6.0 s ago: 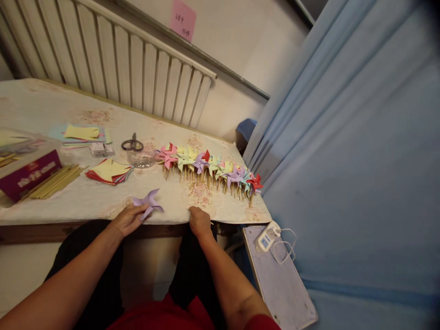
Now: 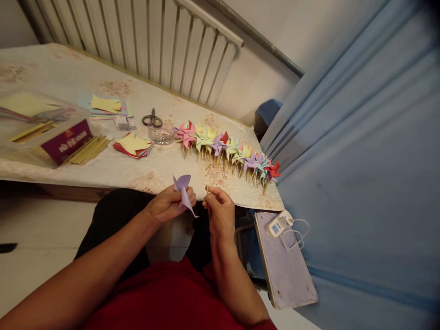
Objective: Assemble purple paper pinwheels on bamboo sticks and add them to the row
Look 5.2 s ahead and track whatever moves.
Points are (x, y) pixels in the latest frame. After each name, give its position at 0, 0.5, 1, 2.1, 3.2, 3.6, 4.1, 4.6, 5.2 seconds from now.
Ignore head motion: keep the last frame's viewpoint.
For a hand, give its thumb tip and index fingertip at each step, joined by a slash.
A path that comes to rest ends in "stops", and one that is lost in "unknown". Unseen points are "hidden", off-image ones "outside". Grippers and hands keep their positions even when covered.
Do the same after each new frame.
purple paper pinwheel: (184, 191) (176, 194) (170, 197) stops
bamboo stick: (208, 199) (192, 207) (182, 208) (180, 209) stops
left hand: (187, 191)/(181, 197) (179, 195)/(174, 197) (175, 197)/(168, 199) stops
right hand: (206, 194)/(207, 189) (187, 200)/(188, 198) (176, 201)/(180, 202) (174, 203)/(180, 204) (173, 204)/(177, 203) stops

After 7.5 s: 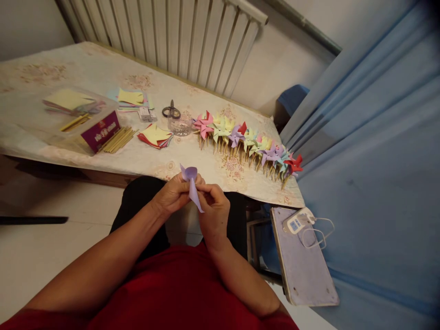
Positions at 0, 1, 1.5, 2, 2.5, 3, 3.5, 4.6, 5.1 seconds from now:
purple paper pinwheel: (192, 185) (201, 178) (197, 152) (192, 132) (195, 133) stops
bamboo stick: (203, 194) (208, 195) (201, 170) (196, 147) (195, 148) (198, 148) (197, 149) (196, 149) (201, 149)
left hand: (198, 185)/(192, 187) (203, 181)/(202, 179) (200, 150)/(195, 152) (194, 130)/(192, 131) (195, 132)/(194, 133) (191, 130)/(192, 138) (193, 137)/(190, 141) (192, 138)/(192, 138) (188, 135)/(186, 130)
right hand: (195, 190)/(194, 189) (201, 187)/(203, 190) (203, 175)/(201, 179) (198, 152)/(196, 156) (196, 153)/(194, 155) (197, 153)/(197, 155) (197, 154)/(196, 156) (197, 154)/(196, 156) (203, 154)/(200, 155)

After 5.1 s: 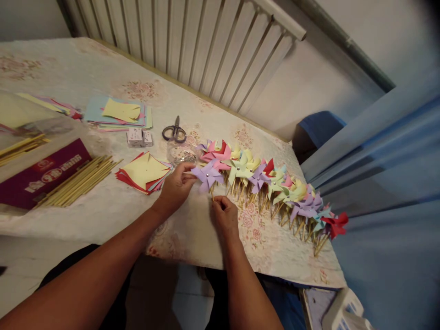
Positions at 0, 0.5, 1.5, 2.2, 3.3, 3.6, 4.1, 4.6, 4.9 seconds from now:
purple paper pinwheel: (208, 174) (205, 177) (204, 176) stops
left hand: (197, 179)/(194, 168) (194, 184)/(196, 180) (199, 184)/(197, 183) (197, 181)/(193, 174) (191, 181)/(188, 184) (193, 182)/(189, 185) (194, 184)/(191, 187) (198, 187)/(193, 189) (195, 188)/(191, 190)

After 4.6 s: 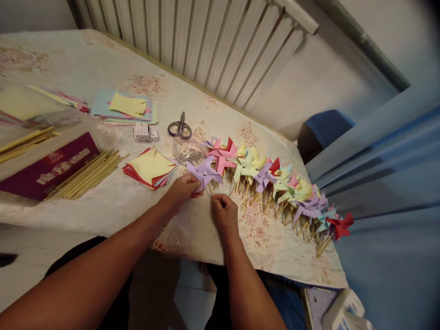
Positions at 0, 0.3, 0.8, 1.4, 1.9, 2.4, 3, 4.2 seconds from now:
left hand: (204, 184)/(198, 186) (201, 185)/(197, 186) (207, 186)/(203, 188) (196, 181)/(194, 169) (197, 179)/(195, 173) (198, 180)/(199, 178) (201, 179)/(200, 182) (197, 176)/(192, 175)

